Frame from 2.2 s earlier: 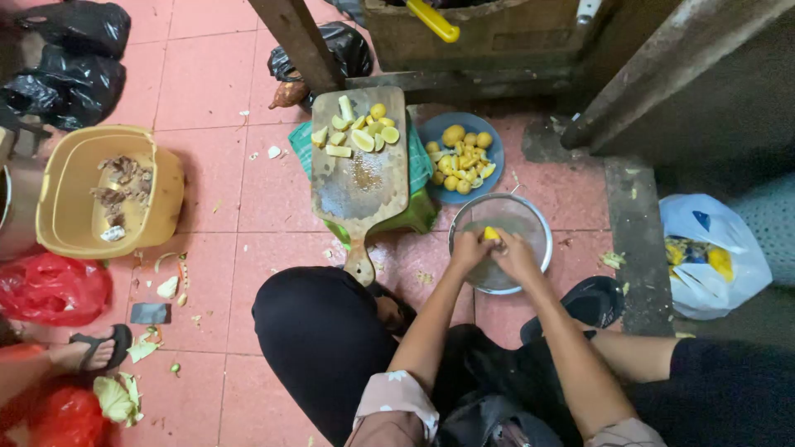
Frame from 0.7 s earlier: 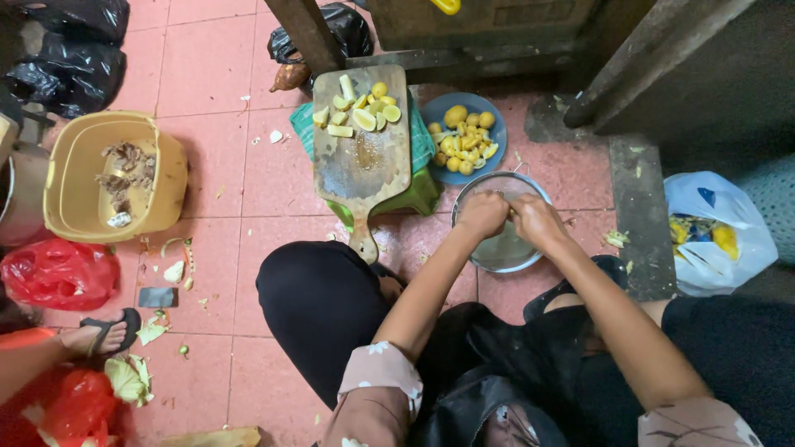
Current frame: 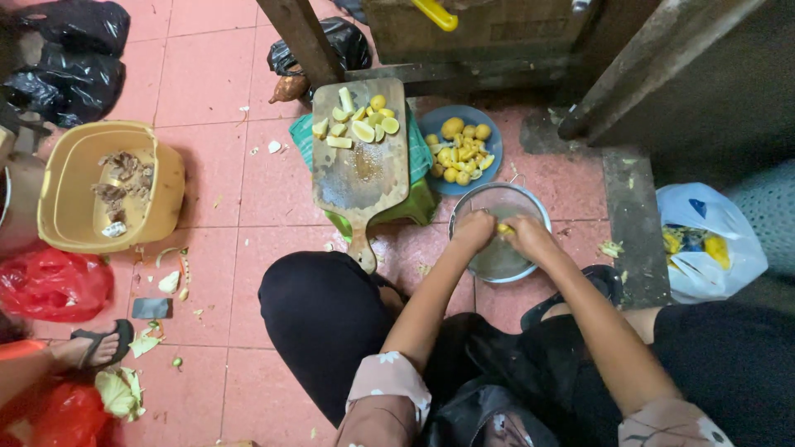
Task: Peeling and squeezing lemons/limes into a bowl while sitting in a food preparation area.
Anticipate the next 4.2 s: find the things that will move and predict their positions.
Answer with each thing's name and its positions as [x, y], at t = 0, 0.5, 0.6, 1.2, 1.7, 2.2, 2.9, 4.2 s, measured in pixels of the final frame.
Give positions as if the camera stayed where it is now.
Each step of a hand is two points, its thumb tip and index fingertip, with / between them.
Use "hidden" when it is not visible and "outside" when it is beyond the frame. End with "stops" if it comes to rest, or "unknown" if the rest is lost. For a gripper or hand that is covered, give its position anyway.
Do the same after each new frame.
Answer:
yellow lemon wedge: [504, 228] [509, 227] [502, 224] [478, 247] [472, 248] [475, 238] [492, 234] [504, 233]
left hand: [486, 227]/[484, 226] [501, 230]/[497, 227] [495, 230]/[494, 228] [456, 253]/[453, 257] [456, 253]/[452, 255] [453, 251]/[450, 255] [491, 236]/[475, 238] [498, 225]/[494, 227]
right hand: [507, 237]/[502, 227] [505, 233]/[504, 227] [507, 234]/[506, 222] [487, 252]/[486, 248] [484, 247]/[480, 250] [485, 241]/[488, 235] [495, 238]/[493, 229] [500, 245]/[501, 215]

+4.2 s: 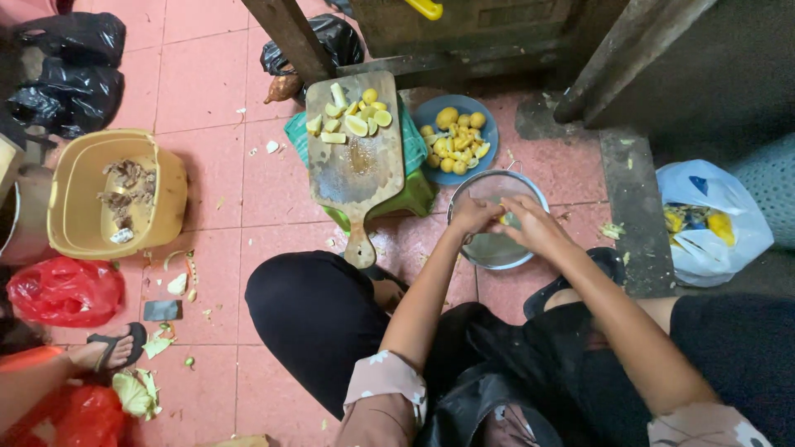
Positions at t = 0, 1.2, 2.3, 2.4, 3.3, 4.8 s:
yellow lemon wedge: [504, 219] [515, 207] [507, 205] [507, 205] [499, 201] [510, 214]
right hand: [500, 231]/[500, 200] [521, 215]/[512, 212] [513, 211]/[511, 210] [511, 211]/[511, 207] [513, 216]/[507, 199] [513, 216]/[513, 215]

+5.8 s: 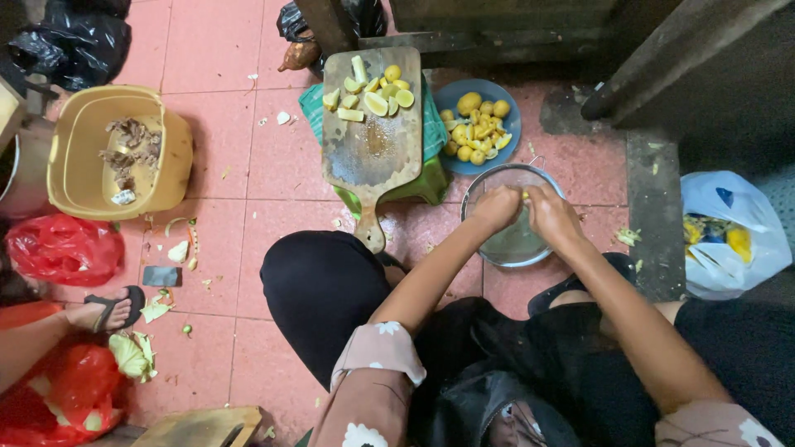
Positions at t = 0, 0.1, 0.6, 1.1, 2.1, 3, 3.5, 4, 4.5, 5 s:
yellow lemon wedge: [525, 195] [521, 202] [515, 196] [527, 206] [537, 193] [511, 186] hidden hidden hidden hidden
yellow lemon wedge: [375, 104] [375, 104] [375, 104] [375, 104] [375, 104] [375, 104] [375, 104] [446, 161] [512, 214] [509, 216]
round mesh strainer: [512, 214] [512, 214] [512, 214] [512, 214] [512, 214] [512, 214] [512, 214] [512, 214] [522, 203] [526, 204]
left hand: [513, 204]/[512, 205] [510, 209]/[507, 210] [509, 207]/[503, 210] [520, 211]/[523, 204] [524, 196]/[525, 197] [501, 210]/[503, 203] [501, 211]/[498, 192] [486, 181]/[481, 173] [483, 214]/[472, 213] [482, 216]/[477, 216]
right hand: [532, 204]/[527, 193] [530, 207]/[523, 199] [514, 222]/[522, 187] [528, 215]/[533, 215] [535, 200]/[535, 185] [515, 192]/[522, 187] [424, 91]/[424, 82] [375, 95]/[374, 93] [515, 221]/[512, 208] [515, 222]/[517, 204]

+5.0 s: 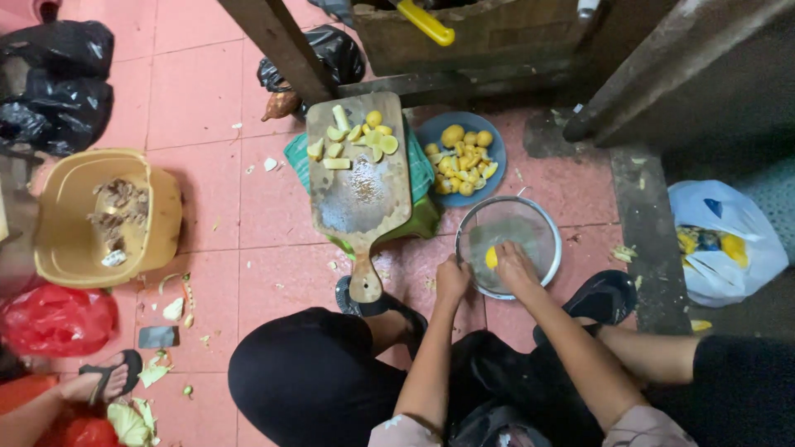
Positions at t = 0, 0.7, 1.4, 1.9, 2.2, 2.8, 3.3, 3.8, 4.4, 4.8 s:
yellow lemon wedge: [492, 257] [478, 244] [471, 239] [488, 235] [494, 240] hidden hidden hidden [496, 254] [498, 252]
round mesh strainer: [506, 247] [499, 245] [495, 239] [491, 259] stops
left hand: [464, 264]/[460, 263] [461, 262]/[455, 265] [468, 246]/[463, 226] [496, 245]/[495, 231] [488, 252]/[489, 241] [486, 258]/[487, 258] [488, 265]/[488, 264] [482, 262]/[481, 264] [493, 248]/[495, 247] [496, 249]/[494, 249]
right hand: [497, 266]/[497, 249] [492, 247]/[494, 243] [477, 246]/[485, 241] [505, 247]/[495, 234] [502, 253]/[497, 247] [502, 256]/[503, 260] [504, 262]/[504, 264] [494, 272]/[495, 274] [505, 282]/[495, 247] [490, 282]/[489, 244]

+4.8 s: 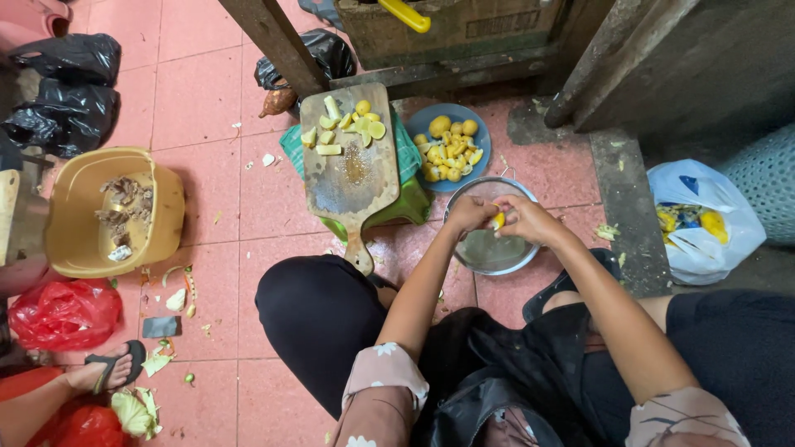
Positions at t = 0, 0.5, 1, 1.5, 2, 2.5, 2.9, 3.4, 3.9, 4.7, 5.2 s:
left hand: [497, 211]/[496, 212] [498, 213]/[492, 208] [494, 204]/[490, 200] [495, 203]/[492, 197] [497, 222]/[494, 220] [503, 219]/[499, 217] [499, 221]/[497, 222] [497, 225]/[498, 226] [504, 219]/[501, 221] [495, 222]/[491, 224] [485, 221]/[482, 216]
right hand: [492, 240]/[490, 205] [491, 233]/[497, 209] [485, 224]/[496, 200] [481, 223]/[493, 201] [507, 226]/[504, 220] [513, 223]/[513, 212] [515, 222]/[510, 212] [513, 230]/[503, 212] [513, 239]/[507, 207] [510, 225]/[499, 213] [498, 224]/[496, 200]

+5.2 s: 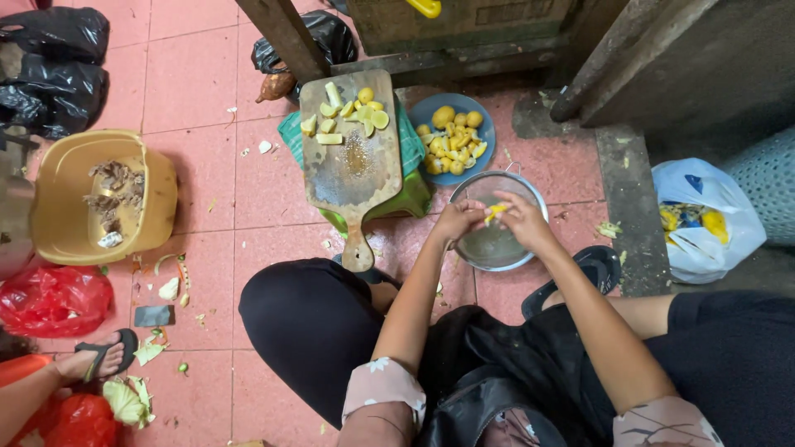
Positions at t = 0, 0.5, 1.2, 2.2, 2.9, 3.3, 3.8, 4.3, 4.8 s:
round cut lemon piece: [379, 119] [379, 119] [379, 119] [379, 119] [379, 119] [380, 116] [475, 174] [480, 250] [476, 246]
left hand: [484, 214]/[482, 208] [496, 227]/[497, 222] [494, 216]/[492, 219] [498, 215]/[498, 220] [465, 220]/[465, 217] [467, 218]/[463, 201] [437, 210]/[435, 208] [455, 243]/[453, 253] [457, 246]/[455, 253]
right hand: [498, 217]/[497, 192] [507, 215]/[514, 202] [510, 222]/[503, 208] [509, 216]/[508, 214] [449, 142]/[455, 131] [374, 125]/[374, 106] [456, 183]/[467, 166] [482, 252]/[477, 244] [477, 247]/[474, 243]

